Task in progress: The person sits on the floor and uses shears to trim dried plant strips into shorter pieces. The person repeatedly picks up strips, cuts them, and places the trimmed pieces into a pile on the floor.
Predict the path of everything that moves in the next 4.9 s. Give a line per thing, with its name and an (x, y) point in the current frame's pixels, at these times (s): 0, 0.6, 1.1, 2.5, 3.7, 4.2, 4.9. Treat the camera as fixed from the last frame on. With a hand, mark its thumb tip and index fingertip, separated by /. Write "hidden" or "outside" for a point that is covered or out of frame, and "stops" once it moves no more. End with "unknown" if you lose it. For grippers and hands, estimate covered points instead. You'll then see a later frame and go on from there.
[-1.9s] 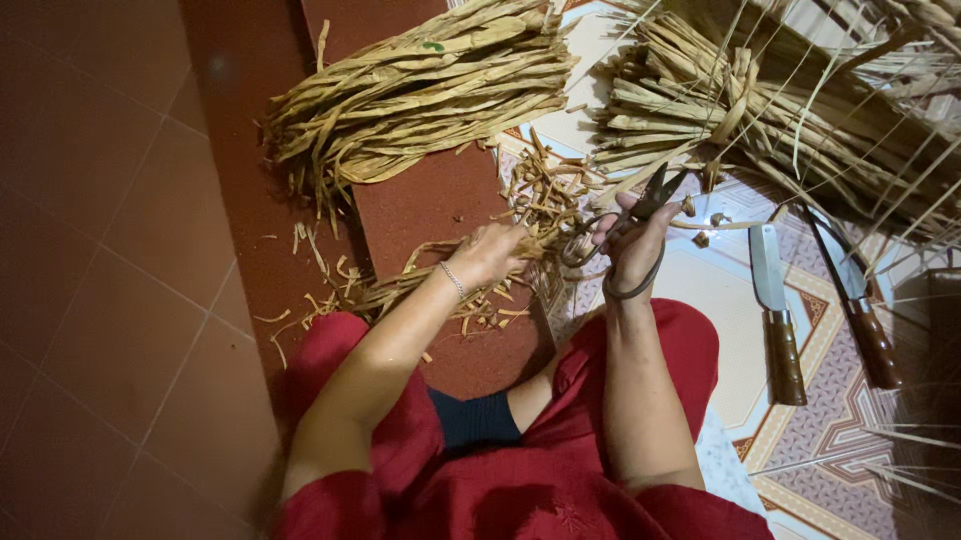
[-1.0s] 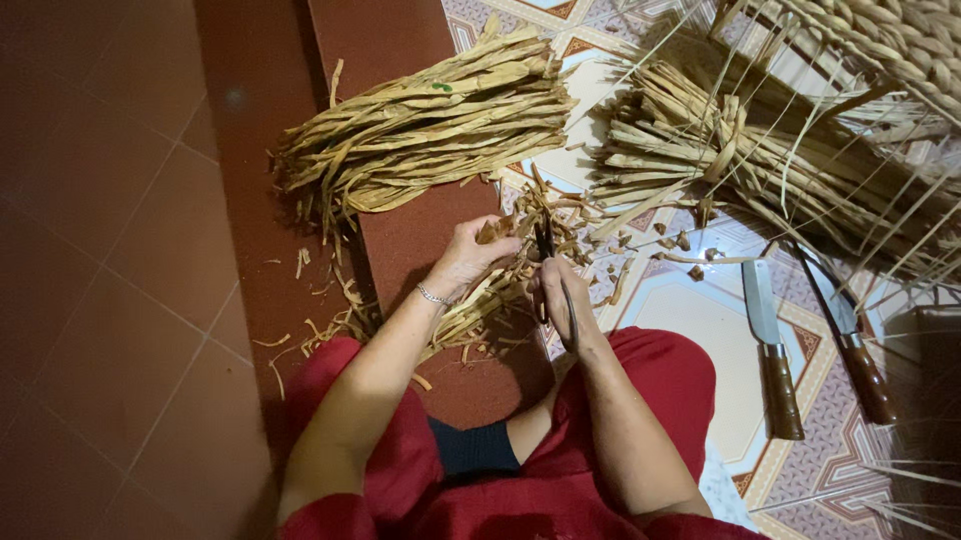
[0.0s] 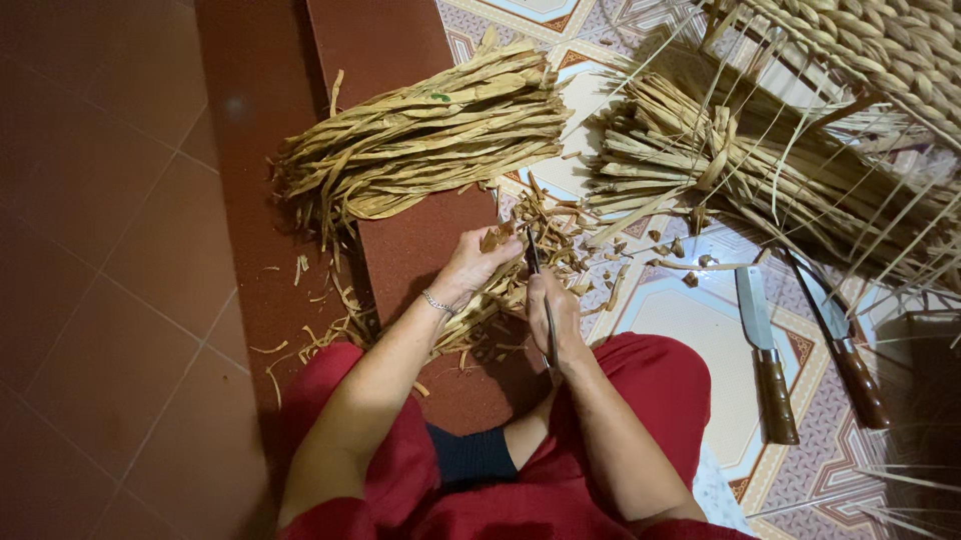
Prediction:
black metal shears: (538, 278) (537, 278) (565, 274) (570, 266) (535, 281) (556, 268) (603, 264)
handful of dried plant strips: (485, 255) (487, 256) (481, 254) (474, 260) (476, 257) (475, 258) (414, 290)
left hand: (519, 247)/(518, 241) (520, 246)/(518, 248) (511, 240)/(513, 237) (503, 262)/(497, 255) (511, 247)/(508, 252) (510, 242)/(511, 242) (474, 272)/(489, 269)
right hand: (536, 277)/(528, 275) (535, 279)/(534, 290) (579, 260)/(544, 272) (554, 254)/(542, 252) (527, 278)/(523, 270) (558, 262)/(541, 272) (634, 246)/(590, 250)

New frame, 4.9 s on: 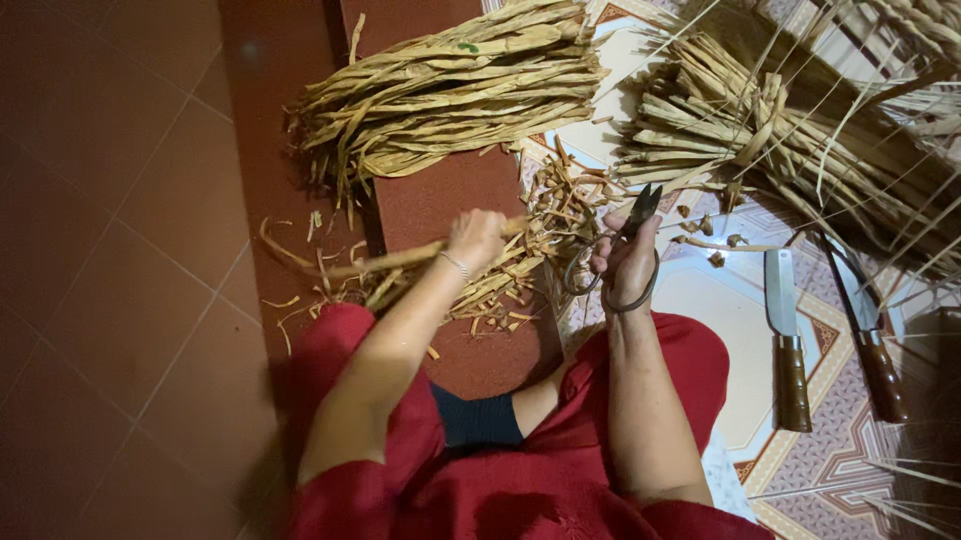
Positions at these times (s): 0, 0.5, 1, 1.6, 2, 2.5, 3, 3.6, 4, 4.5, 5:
black metal shears: (626, 237) (578, 235) (556, 245) (587, 240) (628, 240) (616, 240) (563, 248) (553, 250) (554, 248) (634, 240) (593, 234)
handful of dried plant strips: (428, 252) (486, 216) (497, 224) (491, 222) (438, 258) (468, 243) (490, 230) (497, 228) (497, 226) (484, 217) (498, 251)
left hand: (491, 238)/(506, 235) (517, 205)/(512, 205) (535, 225)/(534, 217) (520, 204)/(518, 213) (499, 242)/(501, 235) (516, 233)/(497, 239) (525, 227)/(517, 229) (537, 218)/(534, 217) (535, 221)/(533, 220) (513, 212)/(512, 201) (537, 251)/(538, 234)
right hand: (662, 219)/(614, 222) (585, 225)/(560, 236) (553, 244)/(549, 245) (602, 228)/(561, 241) (672, 225)/(615, 225) (651, 219)/(597, 228) (559, 240)/(558, 237) (549, 246)/(549, 242) (554, 248)/(546, 254) (672, 221)/(617, 223) (558, 244)/(572, 218)

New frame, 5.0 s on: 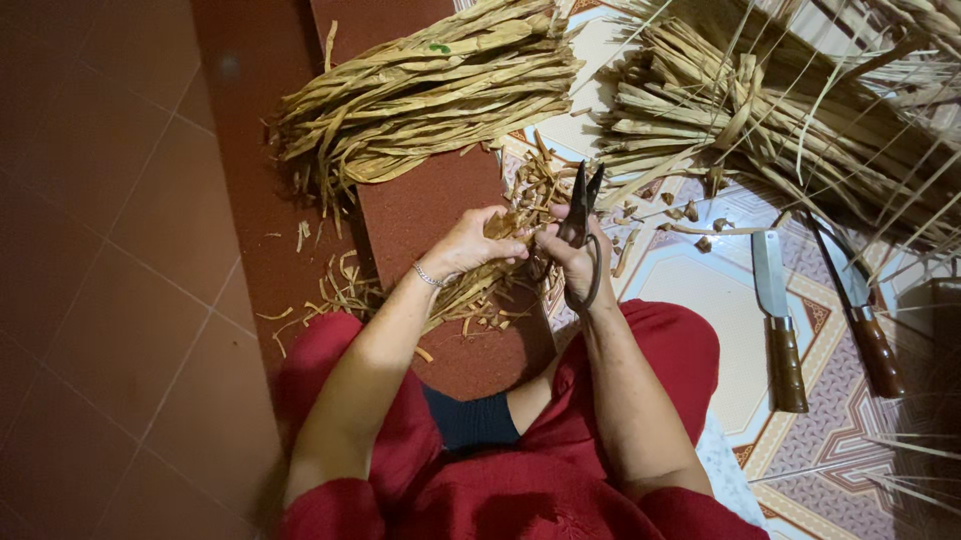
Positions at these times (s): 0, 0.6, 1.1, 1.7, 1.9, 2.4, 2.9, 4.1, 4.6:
black metal shears: (577, 225) (588, 223) (603, 218) (540, 240) (533, 242) (532, 240) (533, 246) (644, 230) (564, 225)
handful of dried plant strips: (483, 247) (482, 247) (481, 245) (473, 221) (474, 222) (478, 221) (477, 223) (449, 279) (464, 235)
left hand: (522, 245)/(523, 228) (520, 237)/(524, 236) (523, 238)/(524, 239) (504, 207)/(501, 203) (507, 209)/(503, 203) (510, 209)/(504, 207) (512, 214)/(509, 214) (525, 261)/(525, 251) (501, 229)/(492, 229)
right hand: (542, 237)/(555, 210) (556, 239)/(566, 208) (568, 233)/(582, 203) (536, 229)/(520, 238) (527, 238)/(514, 243) (535, 244)/(527, 253) (539, 240)/(524, 256) (649, 202)/(628, 205) (564, 225)/(552, 240)

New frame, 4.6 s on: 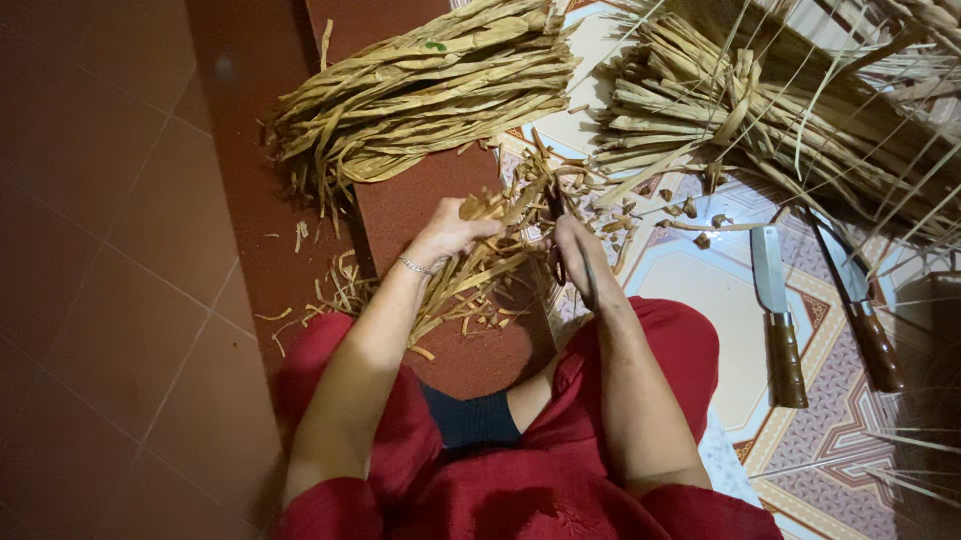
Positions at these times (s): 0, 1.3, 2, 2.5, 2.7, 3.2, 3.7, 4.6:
black metal shears: (563, 222) (647, 221) (646, 221) (585, 219) (581, 220) (578, 218) (572, 219) (554, 227)
handful of dried plant strips: (463, 233) (441, 273) (443, 279) (457, 250) (473, 272) (481, 266) (487, 257) (472, 244)
left hand: (500, 227)/(490, 226) (514, 260)/(517, 251) (513, 265)/(510, 257) (490, 241)/(484, 246) (507, 263)/(501, 260) (519, 256)/(520, 246) (525, 238)/(526, 227) (505, 208)/(499, 216)
right hand: (562, 222)/(551, 237) (692, 203)/(639, 197) (683, 205)/(632, 199) (570, 212)/(564, 219) (551, 227)/(566, 205) (544, 236)/(558, 206) (537, 235)/(553, 208) (535, 234)/(535, 220)

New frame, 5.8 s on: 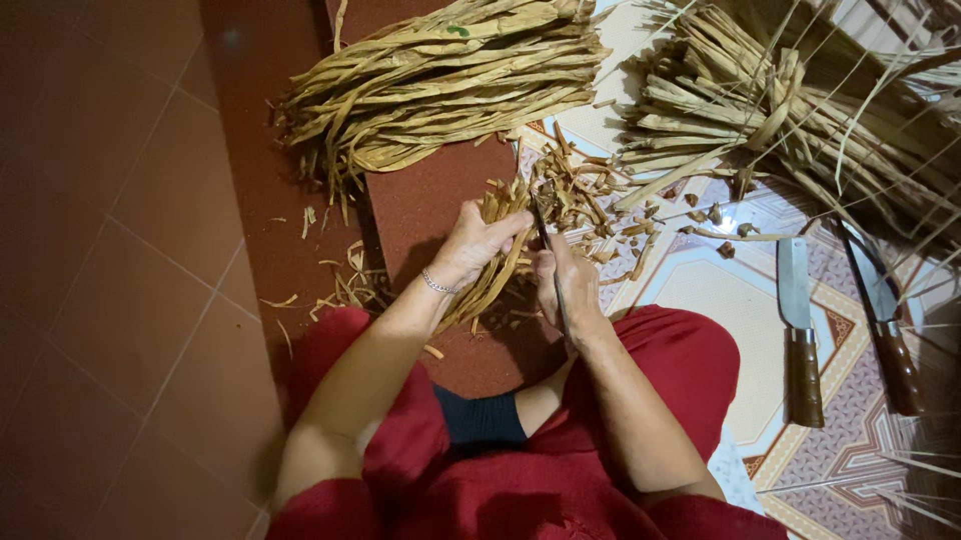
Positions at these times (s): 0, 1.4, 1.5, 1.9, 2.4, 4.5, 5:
black metal shears: (548, 251) (650, 225) (647, 226) (644, 227) (538, 257) (576, 245) (573, 269)
handful of dried plant strips: (488, 255) (428, 232) (412, 269) (429, 291) (462, 251) (222, 158) (320, 147)
left hand: (527, 217)/(520, 224) (472, 222)/(468, 212) (479, 259)/(479, 252) (490, 287)/(493, 284) (503, 222)/(495, 230) (92, 51)/(116, 79) outside
right hand: (544, 250)/(541, 239) (696, 208)/(649, 207) (692, 203)/(638, 206) (677, 205)/(623, 212) (536, 255)/(528, 268) (573, 258)/(585, 236) (388, 330)/(398, 182)

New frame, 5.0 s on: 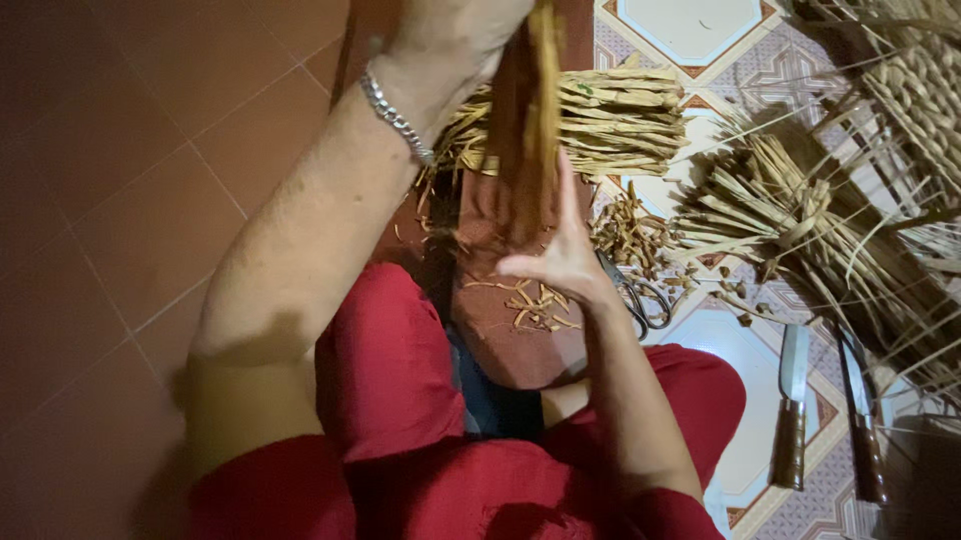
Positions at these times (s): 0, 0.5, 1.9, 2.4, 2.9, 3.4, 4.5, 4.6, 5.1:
black metal shears: (628, 293) (628, 293) (628, 293) (613, 296) (614, 298) (678, 268) (619, 252) (620, 250) (619, 260)
handful of dried plant strips: (522, 120) (451, 122) (548, 198) (549, 190) (541, 193) (551, 196) (537, 239) (540, 238) (533, 241)
left hand: outside/(520, 4) outside (573, 190)/(563, 207) (566, 171)/(563, 192) (565, 179)/(554, 194) (580, 186)/(568, 198) (595, 221)/(597, 214) (595, 220)/(599, 213) (585, 224)/(593, 218)
right hand: (504, 272)/(557, 165) (598, 258)/(600, 266) (655, 255)/(665, 255) (610, 310)/(625, 299) (619, 315)/(633, 302) (677, 297)/(647, 255) (605, 255)/(614, 237) (604, 254)/(615, 234) (626, 256)/(619, 249)

